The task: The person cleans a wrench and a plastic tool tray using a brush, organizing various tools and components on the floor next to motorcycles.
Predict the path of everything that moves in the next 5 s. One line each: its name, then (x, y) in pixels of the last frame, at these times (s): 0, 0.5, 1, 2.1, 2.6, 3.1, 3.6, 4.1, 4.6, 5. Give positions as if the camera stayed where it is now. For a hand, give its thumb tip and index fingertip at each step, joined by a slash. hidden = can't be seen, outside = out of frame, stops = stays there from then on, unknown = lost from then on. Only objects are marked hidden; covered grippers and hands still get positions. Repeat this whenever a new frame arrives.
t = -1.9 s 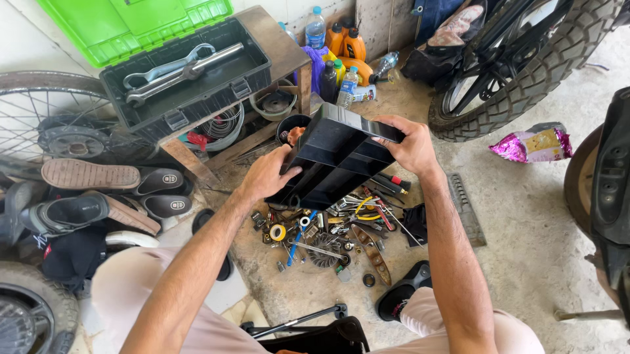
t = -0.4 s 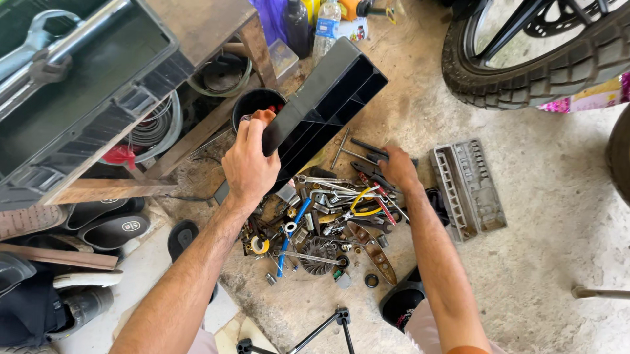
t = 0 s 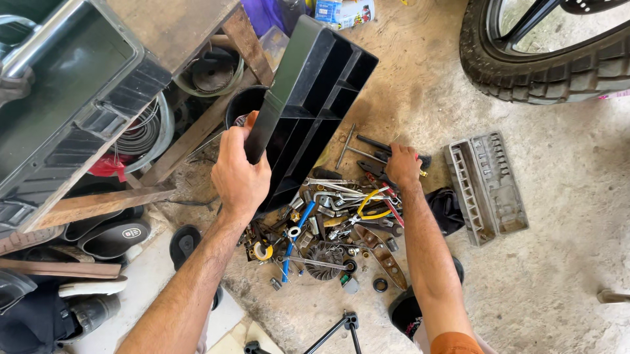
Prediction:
black plastic tool tray: (300, 116) (306, 120) (318, 143) (315, 197) (315, 163) (302, 154) (292, 153) (286, 152) (258, 156) (256, 161)
black brush with red collar: (406, 156) (409, 157) (457, 107) (373, 215) (378, 187) (384, 191) (394, 180) (422, 160) (404, 179) (389, 188)
left hand: (262, 143)/(250, 134) (267, 140)/(256, 137) (277, 138)/(263, 134) (286, 185)/(276, 145) (282, 173)/(270, 135) (276, 169)/(267, 131) (272, 170)/(265, 130) (270, 167)/(264, 127) (251, 164)/(246, 130) (245, 162)/(248, 134)
right hand: (390, 162)/(392, 146) (390, 160)/(392, 151) (446, 102)/(450, 95) (370, 223)/(372, 185) (371, 194)/(382, 156) (385, 193)/(379, 163) (408, 182)/(388, 158) (418, 169)/(425, 135) (414, 181)/(406, 156) (394, 185)/(385, 162)

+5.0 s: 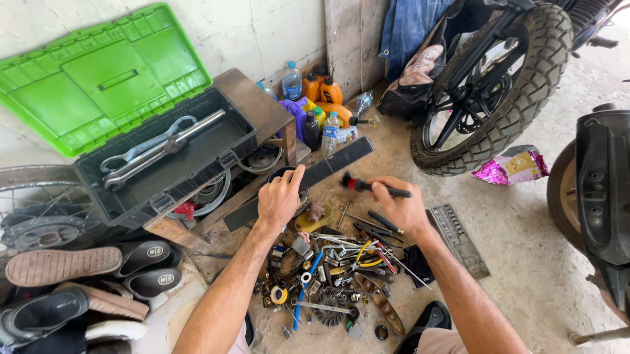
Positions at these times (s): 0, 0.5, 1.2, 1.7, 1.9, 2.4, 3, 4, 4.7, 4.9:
black plastic tool tray: (300, 183) (298, 180) (304, 165) (311, 153) (309, 154) (309, 152) (312, 155) (313, 145) (312, 145) (305, 139)
black brush with red collar: (375, 188) (380, 180) (368, 184) (362, 178) (365, 176) (364, 174) (345, 194) (339, 197) (342, 189) (332, 192)
left hand: (292, 186)/(300, 165) (297, 186)/(295, 165) (283, 183)/(282, 158) (280, 176)/(275, 154) (279, 177)/(275, 156) (279, 175)/(272, 154) (280, 173)/(273, 156) (280, 168)/(271, 152) (284, 170)/(274, 152) (279, 166)/(269, 152)
right hand: (378, 186)/(371, 179) (382, 181)/(376, 173) (373, 185)/(367, 177) (360, 189)/(359, 173) (364, 184)/(363, 169) (365, 187)/(365, 171) (345, 200)/(344, 185) (340, 200)/(337, 190) (347, 197)/(342, 184) (335, 204)/(331, 188)

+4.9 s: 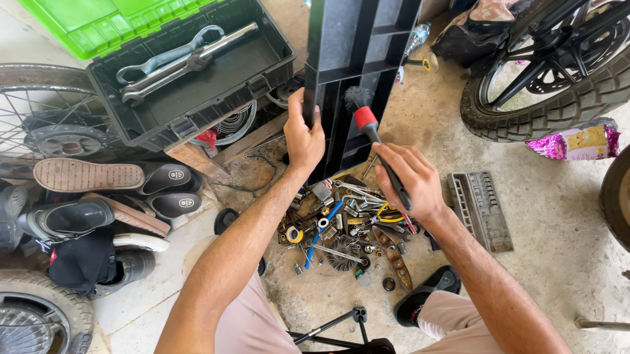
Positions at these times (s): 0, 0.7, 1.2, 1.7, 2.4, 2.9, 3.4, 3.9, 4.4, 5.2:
black plastic tool tray: (352, 77) (350, 71) (343, 63) (333, 64) (352, 93) (355, 125) (352, 129) (353, 135) (360, 129) (362, 119)
black brush with red collar: (380, 149) (360, 170) (371, 178) (356, 180) (389, 165) (371, 164) (369, 164) (364, 177) (358, 177) (369, 164)
left hand: (316, 107)/(307, 89) (312, 100)/(300, 87) (309, 101)/(295, 87) (305, 101)/(289, 87) (315, 114)/(305, 96) (329, 134)/(324, 114) (324, 136)/(322, 112) (327, 156)/(335, 119) (333, 117)/(331, 118) (350, 119)/(331, 107)
right hand: (381, 164)/(380, 145) (361, 178)/(358, 162) (371, 179)/(364, 171) (353, 183)/(350, 170) (394, 168)/(387, 158) (371, 172)/(367, 155) (369, 173)/(364, 155) (364, 189)/(357, 172) (362, 194)/(353, 175) (369, 174)/(365, 157)

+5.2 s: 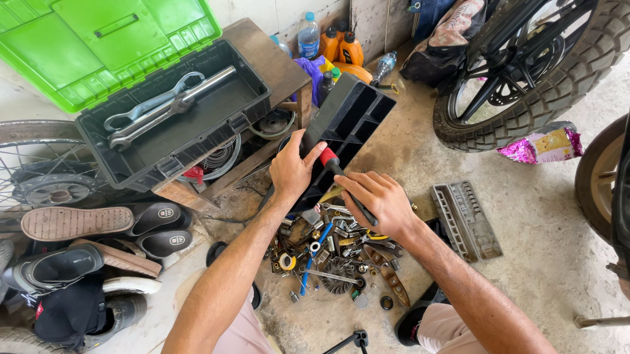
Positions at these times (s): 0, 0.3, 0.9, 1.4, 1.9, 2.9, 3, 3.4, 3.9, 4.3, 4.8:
black plastic tool tray: (337, 143) (330, 140) (334, 142) (329, 119) (324, 131) (341, 117) (345, 119) (346, 121) (320, 108) (318, 108) (336, 118)
black brush with red collar: (345, 183) (363, 189) (345, 184) (328, 207) (375, 182) (356, 176) (354, 177) (352, 178) (359, 186) (340, 199) (360, 194)
left hand: (325, 144)/(308, 134) (313, 141)/(297, 132) (309, 138)/(298, 134) (299, 131)/(285, 123) (300, 131)/(284, 125) (304, 134)/(284, 123) (309, 137)/(290, 125) (313, 137)/(293, 124) (289, 127)/(272, 119) (288, 128)/(273, 121) (304, 139)/(281, 126)
right hand: (345, 193)/(339, 177) (363, 193)/(355, 185) (346, 193)/(342, 176) (327, 216)/(322, 203) (377, 180)/(371, 175) (359, 176)/(354, 167) (359, 173)/(349, 169) (355, 180)/(353, 171) (362, 184)/(358, 177) (341, 203)/(339, 191) (365, 188)/(355, 190)

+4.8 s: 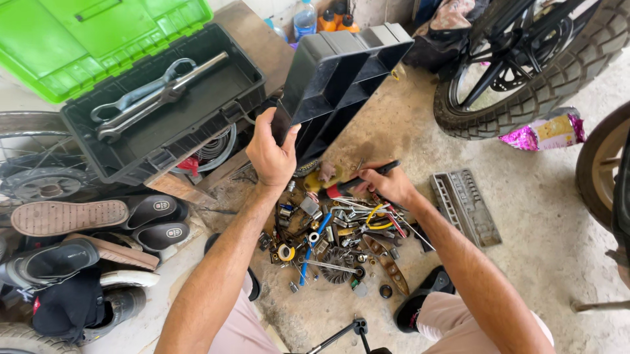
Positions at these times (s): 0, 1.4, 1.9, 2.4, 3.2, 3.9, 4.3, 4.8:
black plastic tool tray: (333, 100) (314, 170) (325, 181) (327, 185) (341, 170) (382, 174) (380, 144) (372, 153)
black brush with red collar: (358, 180) (358, 201) (359, 207) stops
red and white toothbrush: (396, 223) (396, 223) (392, 207) (387, 205) (418, 178) (520, 130) (527, 163) (517, 158)
left hand: (299, 123)/(275, 110) (322, 175)/(306, 159) (333, 181)/(318, 167) (341, 185)/(325, 172) (340, 174)/(328, 157) (369, 244)/(372, 190) (380, 205)/(358, 153) (357, 234)/(343, 169)
right hand: (363, 173)/(353, 175) (369, 210)/(358, 197) (386, 219)/(392, 211) (390, 223)/(394, 219) (411, 182)/(409, 188) (468, 161)/(467, 146) (451, 174)/(469, 144) (449, 169)/(459, 145)

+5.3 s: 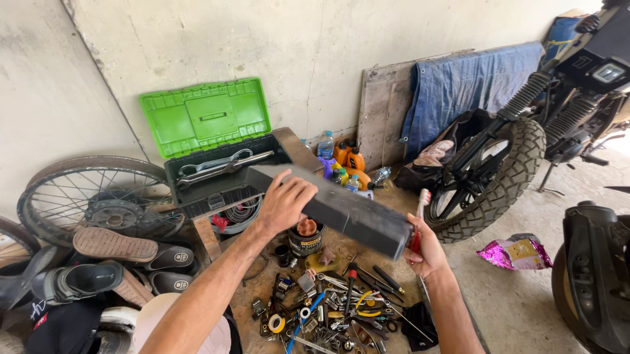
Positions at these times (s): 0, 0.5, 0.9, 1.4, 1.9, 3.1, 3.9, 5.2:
black plastic tool tray: (333, 209) (302, 225) (307, 237) (303, 229) (295, 226) (284, 260) (290, 253) (313, 210)
red and white toothbrush: (419, 218) (411, 202) (371, 216) (354, 229) (349, 232) (346, 239) (371, 232) (360, 227)
left hand: (313, 200)/(316, 188) (315, 193)/(294, 194) (328, 206)/(297, 209) (320, 211)/(290, 206) (316, 214)/(287, 209) (317, 236)/(288, 229) (316, 227)/(284, 226) (296, 213)/(299, 201)
right hand: (411, 214)/(406, 224) (421, 218)/(416, 214) (381, 228)/(382, 216) (367, 243)/(364, 235) (365, 245)/(364, 239) (365, 254)/(358, 240) (394, 244)/(387, 239) (369, 244)/(367, 233)

